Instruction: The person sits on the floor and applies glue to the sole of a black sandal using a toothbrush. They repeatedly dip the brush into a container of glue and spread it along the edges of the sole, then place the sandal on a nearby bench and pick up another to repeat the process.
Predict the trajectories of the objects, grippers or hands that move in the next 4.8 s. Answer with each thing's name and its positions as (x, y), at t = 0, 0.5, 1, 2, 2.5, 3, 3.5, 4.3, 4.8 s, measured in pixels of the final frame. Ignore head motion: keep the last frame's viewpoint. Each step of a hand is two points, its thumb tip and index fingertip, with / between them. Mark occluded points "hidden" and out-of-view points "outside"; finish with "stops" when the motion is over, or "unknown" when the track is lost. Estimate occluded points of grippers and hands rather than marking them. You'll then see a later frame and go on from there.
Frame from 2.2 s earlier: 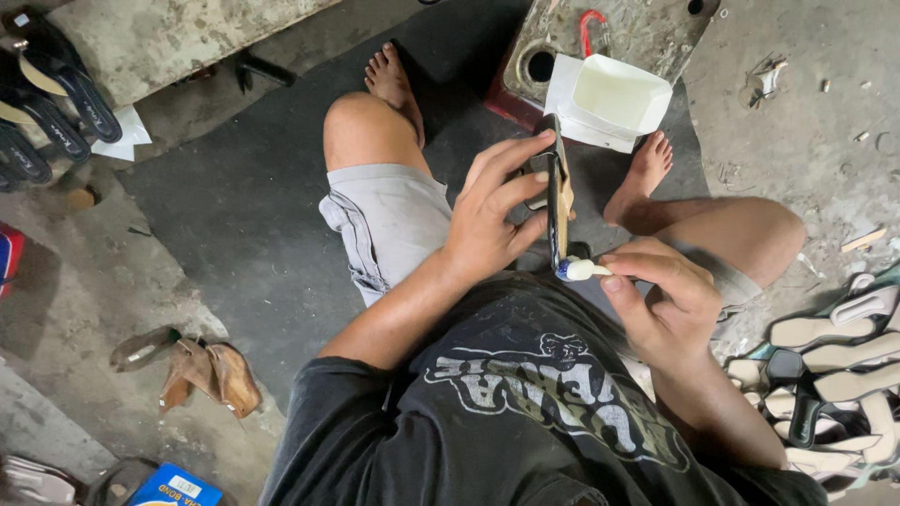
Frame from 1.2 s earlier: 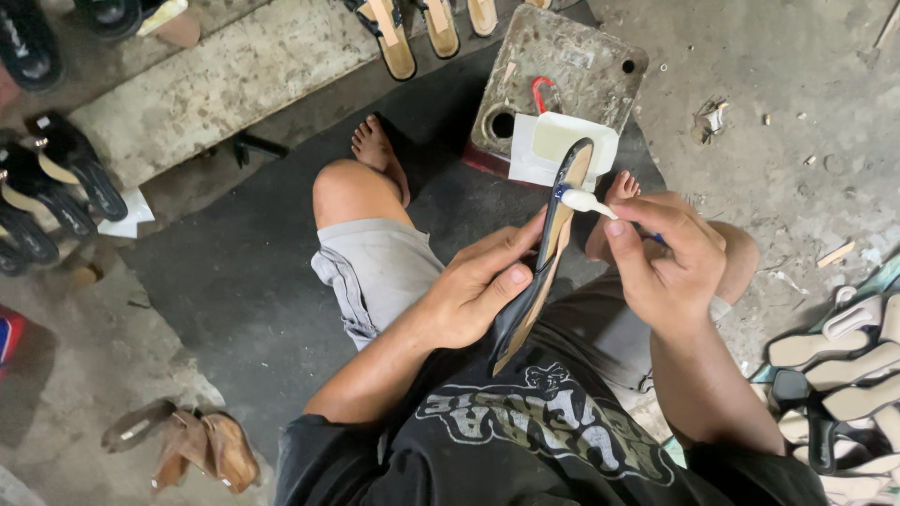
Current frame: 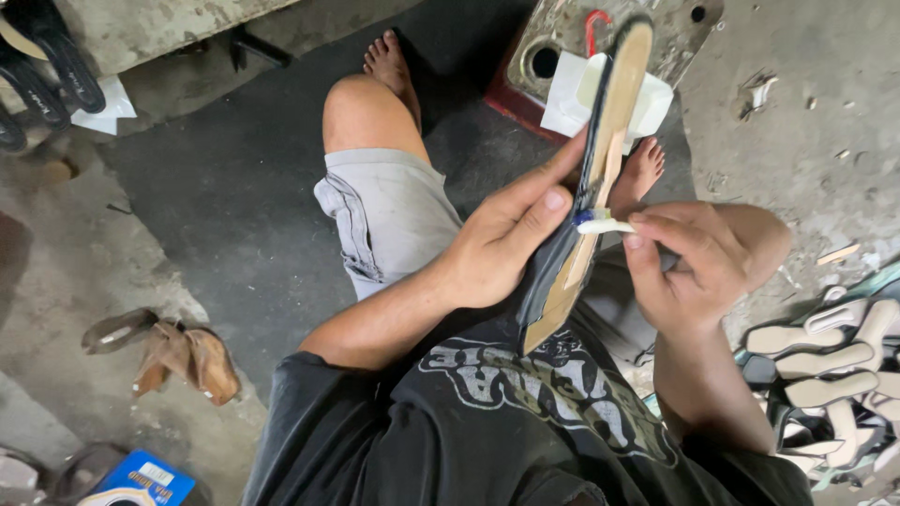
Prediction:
white and blue toothbrush: (630, 228) (602, 282) (747, 138) (767, 63) (824, 127) (803, 105) (734, 125) (610, 160) (708, 135)
black sandal with tan underside: (586, 190) (566, 160) (561, 176) (624, 35) outside outside outside stops
black sandal with tan underside: (59, 56) (59, 56) (59, 56) (59, 56) (59, 56) (59, 56) (59, 56) (263, 48) (672, 156)
left hand: (562, 197)/(580, 138) (538, 152)/(542, 101) (528, 155)/(547, 117) (560, 126)/outside outside outside (156, 103)/(136, 102) (497, 224)/(482, 171) (585, 162)/(578, 107)
right hand: (634, 223)/(645, 215) (605, 275)/(613, 272) (671, 174)/(663, 167) (735, 82)/(728, 74) (811, 99)/(814, 110) (774, 79)/(784, 92) (790, 98)/(781, 112) (536, 193)/(566, 182) (705, 161)/(724, 141)

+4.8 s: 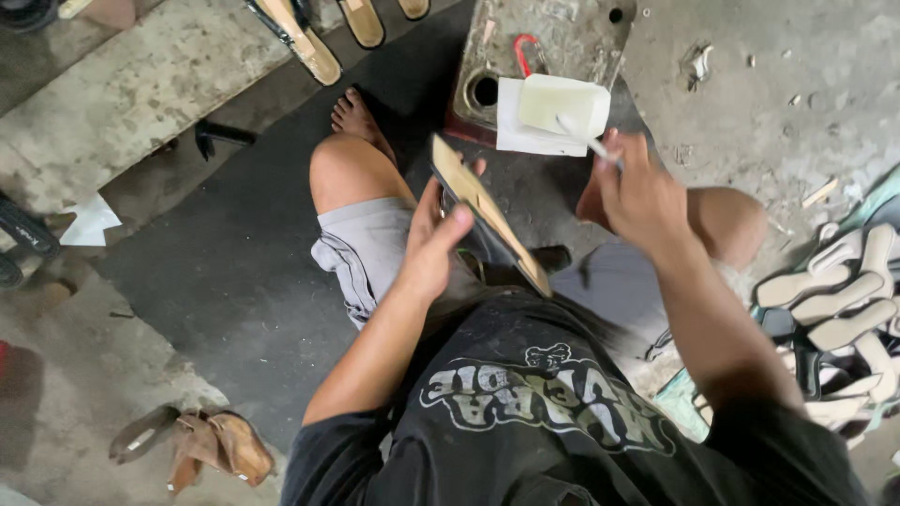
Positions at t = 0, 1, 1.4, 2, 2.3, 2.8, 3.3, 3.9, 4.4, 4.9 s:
white and blue toothbrush: (596, 146) (578, 259) (587, 254) (584, 261) (589, 251) (592, 260) (598, 267) (652, 299) (627, 113) (605, 238)
black sandal with tan underside: (488, 215) (516, 194) (517, 195) (540, 219) (549, 252) (550, 262) (565, 279) (568, 289) (511, 255) (532, 265)
left hand: (469, 211)/(464, 159) (528, 258)/(524, 256) (527, 260)/(536, 260) (553, 282)/(534, 250) (561, 308)/(542, 244) (567, 326)/(535, 224) (562, 339)/(537, 215) (535, 291)/(521, 198) (473, 226)/(482, 193) (508, 266)/(482, 182)
right hand: (601, 169)/(612, 148) (588, 271)/(585, 254) (595, 258)/(598, 244) (587, 268)/(589, 254) (594, 257)/(599, 243) (597, 261)/(605, 250) (600, 263)/(607, 252) (657, 295)/(646, 277) (596, 122)/(593, 116) (612, 236)/(610, 223)

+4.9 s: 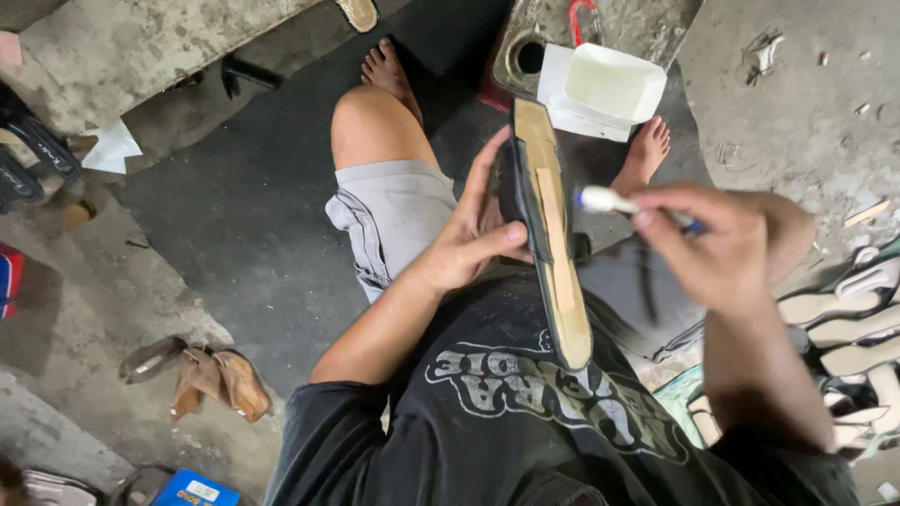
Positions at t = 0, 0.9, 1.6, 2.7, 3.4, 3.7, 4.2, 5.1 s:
white and blue toothbrush: (636, 209) (630, 199) (627, 251) (643, 273) (744, 207) (644, 75) (680, 156) (604, 277)
black sandal with tan underside: (548, 232) (580, 273) (556, 220) (541, 195) (590, 171) (535, 149) (517, 196) (544, 205)
left hand: (521, 233)/(503, 130) (557, 288)/(562, 157) (543, 225)/(499, 118) (527, 193)/(469, 100) (552, 205)/(544, 141) (547, 213)/(509, 122) (521, 205)/(496, 180) (541, 209)/(531, 203)
right hand: (645, 208)/(644, 194) (637, 199)/(641, 186) (635, 246)/(639, 239) (648, 271)/(659, 259) (668, 206)/(688, 196) (652, 91)/(645, 75) (688, 163)/(683, 149) (610, 281)/(614, 269)

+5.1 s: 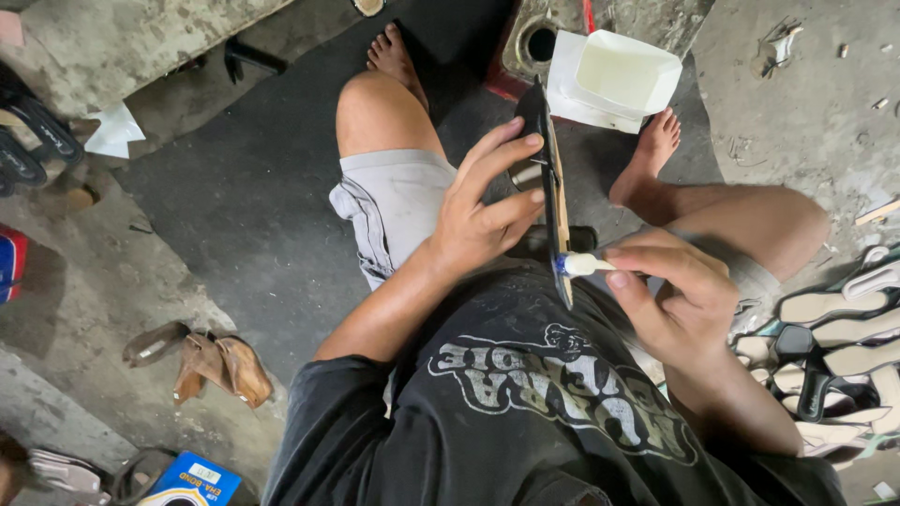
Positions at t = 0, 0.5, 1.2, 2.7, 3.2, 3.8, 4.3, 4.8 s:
white and blue toothbrush: (607, 266) (612, 267) (671, 161) (604, 225) (586, 272) (603, 224) (601, 201) (620, 204)
black sandal with tan underside: (550, 194) (549, 189) (580, 220) (541, 168) (510, 153) (542, 152) (550, 154) (537, 187)
left hand: (546, 200)/(537, 190) (550, 206)/(536, 164) (545, 241)/(573, 170) (523, 192)/(526, 114) (492, 163)/(492, 91) (512, 150)/(521, 88) (521, 152)/(530, 90) (505, 156)/(531, 97)
right hand: (614, 271)/(618, 258) (615, 271)/(621, 259) (677, 162)/(687, 144) (611, 224)/(618, 218) (599, 264)/(595, 258) (618, 231)/(621, 221) (616, 210)/(613, 202) (638, 216)/(635, 191)

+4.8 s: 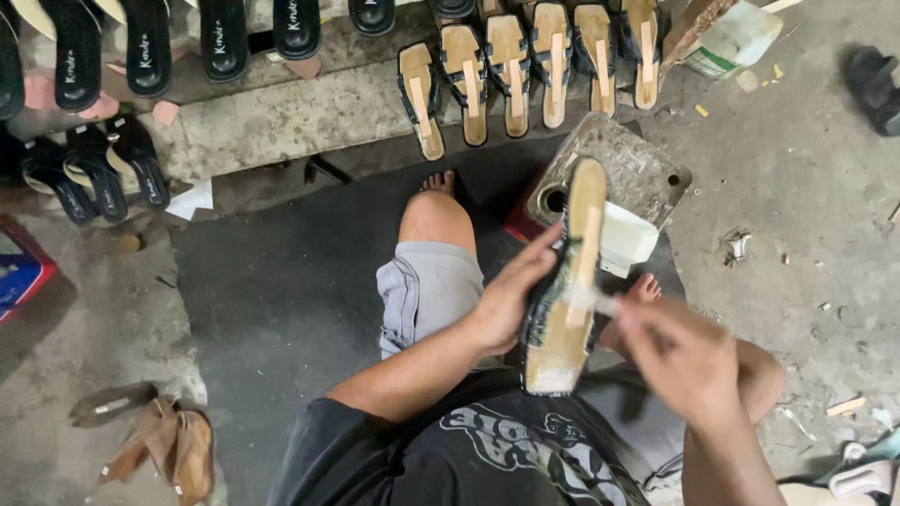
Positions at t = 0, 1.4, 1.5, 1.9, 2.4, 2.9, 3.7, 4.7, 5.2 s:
white and blue toothbrush: (619, 308) (509, 134) (504, 126) (560, 116) (563, 149) (510, 109) (543, 160) (603, 181) (663, 230)
black sandal with tan underside: (567, 275) (471, 178) (465, 173) (344, 99) (356, 89) (363, 69) (395, 75) stops
black sandal with tan underside: (138, 159) (138, 159) (138, 159) (138, 159) (138, 159) (138, 159) (138, 159) (545, 127) (589, 255)
left hand: (545, 252)/(564, 224) (384, 181)/(354, 67) (381, 171)/(349, 60) (345, 105)/(280, 58) (363, 82)/(327, 75) (357, 74)/(320, 73) (196, 138)/(160, 138) (485, 200)/(488, 177) (552, 173)/(584, 197)
right hand: (631, 319)/(630, 300) (489, 146)/(488, 128) (486, 141)/(483, 126) (532, 126)/(535, 132) (532, 157)/(542, 158) (469, 153)/(469, 118) (514, 163)/(526, 174) (537, 213)/(560, 208) (661, 257)/(672, 253)

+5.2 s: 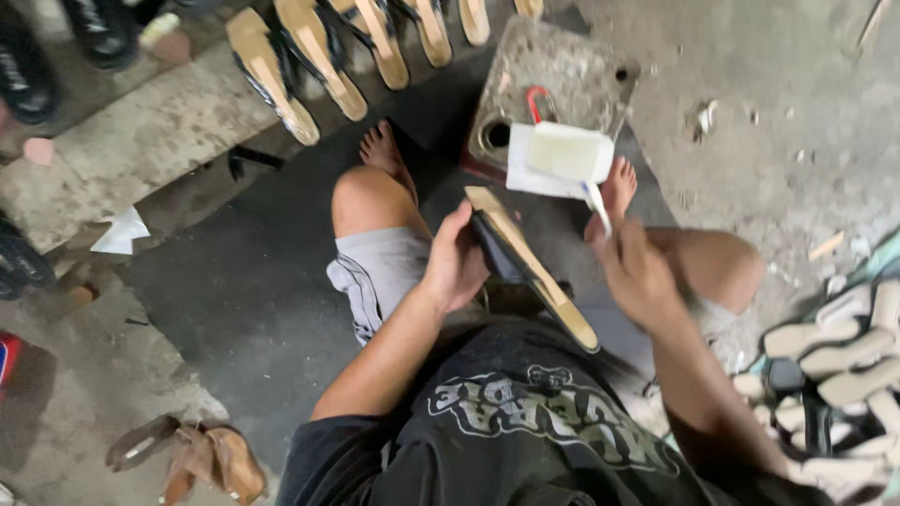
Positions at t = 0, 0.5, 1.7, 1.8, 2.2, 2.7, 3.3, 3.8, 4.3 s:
white and blue toothbrush: (599, 208) (604, 161) (581, 255) (585, 274) (583, 267) (593, 278) (591, 260) (594, 252) (610, 271)
black sandal with tan underside: (529, 270) (501, 225) (526, 202) (532, 208) (545, 225) (552, 251) (555, 255) (564, 273) (567, 288)
left hand: (464, 201)/(508, 204) (520, 265)/(472, 193) (543, 268)/(534, 244) (543, 273)/(530, 239) (550, 288)/(530, 236) (555, 314)/(533, 222) (556, 319)/(537, 214) stops
right hand: (603, 240)/(614, 228) (610, 165)/(600, 155) (587, 264)/(588, 252) (587, 274)/(590, 260) (586, 270)/(589, 258) (594, 274)/(600, 263) (593, 262)/(601, 251) (600, 251)/(607, 239) (616, 263)/(619, 253)

